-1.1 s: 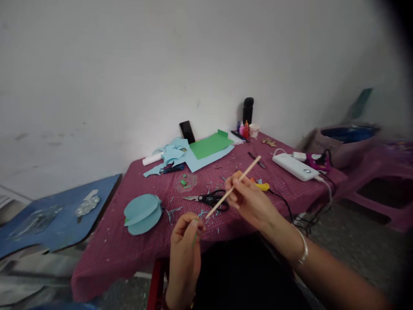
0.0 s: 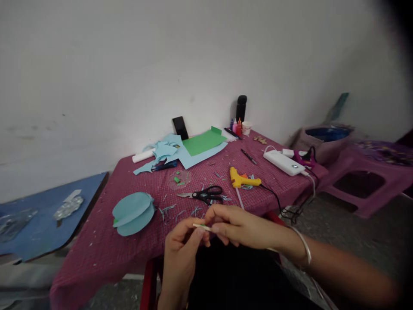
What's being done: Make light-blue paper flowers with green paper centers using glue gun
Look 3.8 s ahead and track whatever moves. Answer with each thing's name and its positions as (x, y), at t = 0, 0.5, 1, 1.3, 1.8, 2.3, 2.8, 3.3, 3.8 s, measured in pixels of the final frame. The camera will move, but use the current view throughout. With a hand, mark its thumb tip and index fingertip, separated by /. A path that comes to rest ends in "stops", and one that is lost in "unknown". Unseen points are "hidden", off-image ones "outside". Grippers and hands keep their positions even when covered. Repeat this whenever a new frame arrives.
thin wooden skewer: (236, 238) (246, 240) (238, 237) (238, 237) (238, 240) (240, 240) (241, 238) (239, 235) hidden
narrow green paper strip: (194, 219) (199, 220) (204, 222) (205, 223) (204, 223) (204, 222) (205, 222) (203, 220) (205, 224)
left hand: (205, 226)/(204, 222) (211, 225)/(208, 222) (205, 222)/(205, 228) (206, 223)/(206, 225) (205, 223)/(205, 229) stops
right hand: (213, 231)/(206, 229) (220, 232)/(202, 225) (220, 230)/(203, 221) (220, 230)/(203, 223) (219, 232)/(204, 221) (220, 233)/(205, 220) (221, 229)/(205, 220) (221, 229)/(204, 220) (228, 232)/(207, 223)

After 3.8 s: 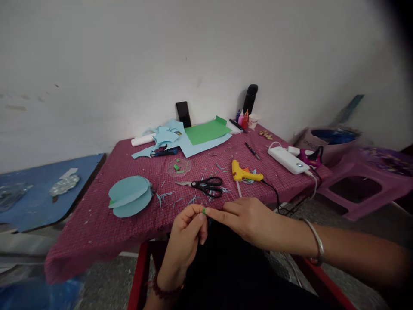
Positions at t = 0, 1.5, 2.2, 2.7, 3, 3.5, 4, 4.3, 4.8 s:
narrow green paper strip: (204, 212) (208, 237) (213, 238) (215, 236) (214, 234) (212, 234) (214, 233) stops
left hand: (207, 213)/(207, 217) (210, 216)/(213, 224) (214, 220)/(216, 228) (214, 217)/(215, 226) (212, 219)/(212, 224) (210, 219)/(209, 223) (212, 219)/(211, 226) (212, 214)/(210, 224) (215, 218)/(212, 224)
right hand: (227, 221)/(206, 211) (233, 225)/(210, 219) (222, 219)/(221, 221) (219, 217)/(221, 222) (217, 220)/(217, 221) (216, 220)/(215, 221) (218, 217)/(216, 221) stops

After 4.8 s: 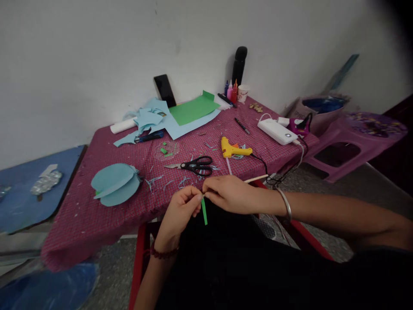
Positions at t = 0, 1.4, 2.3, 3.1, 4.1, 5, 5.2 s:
narrow green paper strip: (205, 210) (203, 206) (204, 205) (205, 197) stops
left hand: (204, 195)/(201, 201) (201, 193)/(202, 197) (206, 195)/(199, 187) (200, 183)/(207, 196) (202, 186)/(204, 202) (204, 189)/(203, 198) (202, 187)/(205, 197)
right hand: (207, 195)/(208, 197) (210, 194)/(208, 199) (207, 194)/(205, 198) (210, 188)/(202, 192) (209, 189)/(206, 193) (211, 187)/(216, 191) (211, 187)/(216, 190)

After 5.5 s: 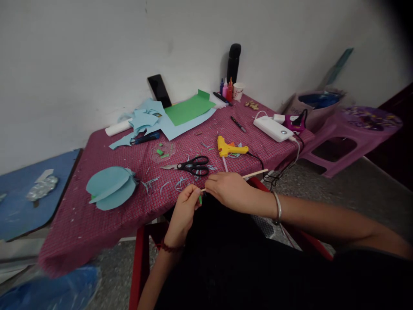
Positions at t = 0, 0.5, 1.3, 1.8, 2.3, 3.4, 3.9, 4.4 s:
thin wooden skewer: (234, 180) (233, 180) (235, 181) (242, 169) (227, 131) stops
narrow green paper strip: (200, 199) (200, 196) (202, 195) (191, 187) (171, 189) (192, 174) (188, 180) (187, 179)
left hand: (201, 188)/(200, 198) (200, 187)/(199, 197) (202, 190)/(203, 190) (197, 189)/(190, 186) (179, 191)/(177, 186) unknown
right hand: (207, 189)/(211, 192) (209, 189)/(213, 192) (210, 189)/(214, 191) (216, 168)/(216, 171) (206, 140)/(204, 140) (188, 179)/(195, 178) (189, 181)/(197, 179) (188, 183)/(194, 179)

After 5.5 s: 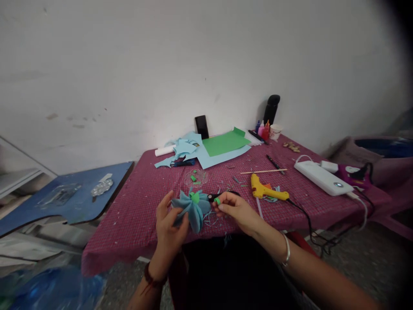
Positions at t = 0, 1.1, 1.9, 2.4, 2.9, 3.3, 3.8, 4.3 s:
narrow green paper strip: (217, 201) (202, 187) (216, 179) (215, 185) stops
light-blue folded paper flower: (192, 209) (176, 204) (168, 202) (170, 203) (168, 202) (170, 203) (177, 200) (172, 203)
left hand: (185, 213)/(185, 213) (166, 207)/(165, 210) (159, 205)/(160, 195) (163, 207)/(161, 199) (139, 221)/(138, 218) (155, 214)/(151, 206) (172, 220)/(162, 214) (164, 223)/(158, 220)
right hand: (215, 207)/(219, 206) (200, 192)/(204, 191) (220, 180)/(216, 179) (194, 210)/(184, 201) (182, 201)/(179, 204) (185, 205)/(179, 198) (187, 207)/(183, 192) (184, 216)/(176, 203)

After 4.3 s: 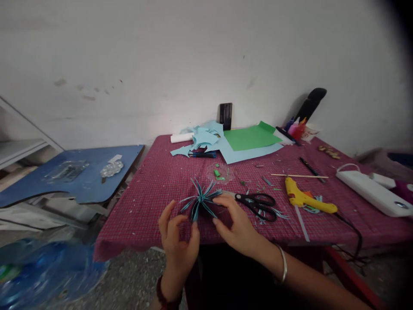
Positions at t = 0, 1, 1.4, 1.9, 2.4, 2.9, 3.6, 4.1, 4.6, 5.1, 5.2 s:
light-blue folded paper flower: (201, 200) (202, 202) (203, 202) (202, 205) (203, 204) (201, 207) stops
left hand: (192, 222)/(189, 219) (195, 222)/(192, 224) (196, 224)/(189, 219) (209, 231)/(187, 213) (204, 229)/(192, 213) (209, 227)/(190, 209) (200, 218)/(187, 205) (201, 218)/(190, 205) stops
right hand: (218, 218)/(212, 203) (218, 225)/(213, 206) (223, 218)/(214, 203) (219, 226)/(211, 217) (218, 222)/(215, 222) (219, 236)/(207, 228) (231, 233)/(222, 231) (229, 232)/(219, 217) (228, 236)/(216, 229) (229, 236)/(219, 232) (230, 237)/(223, 236)

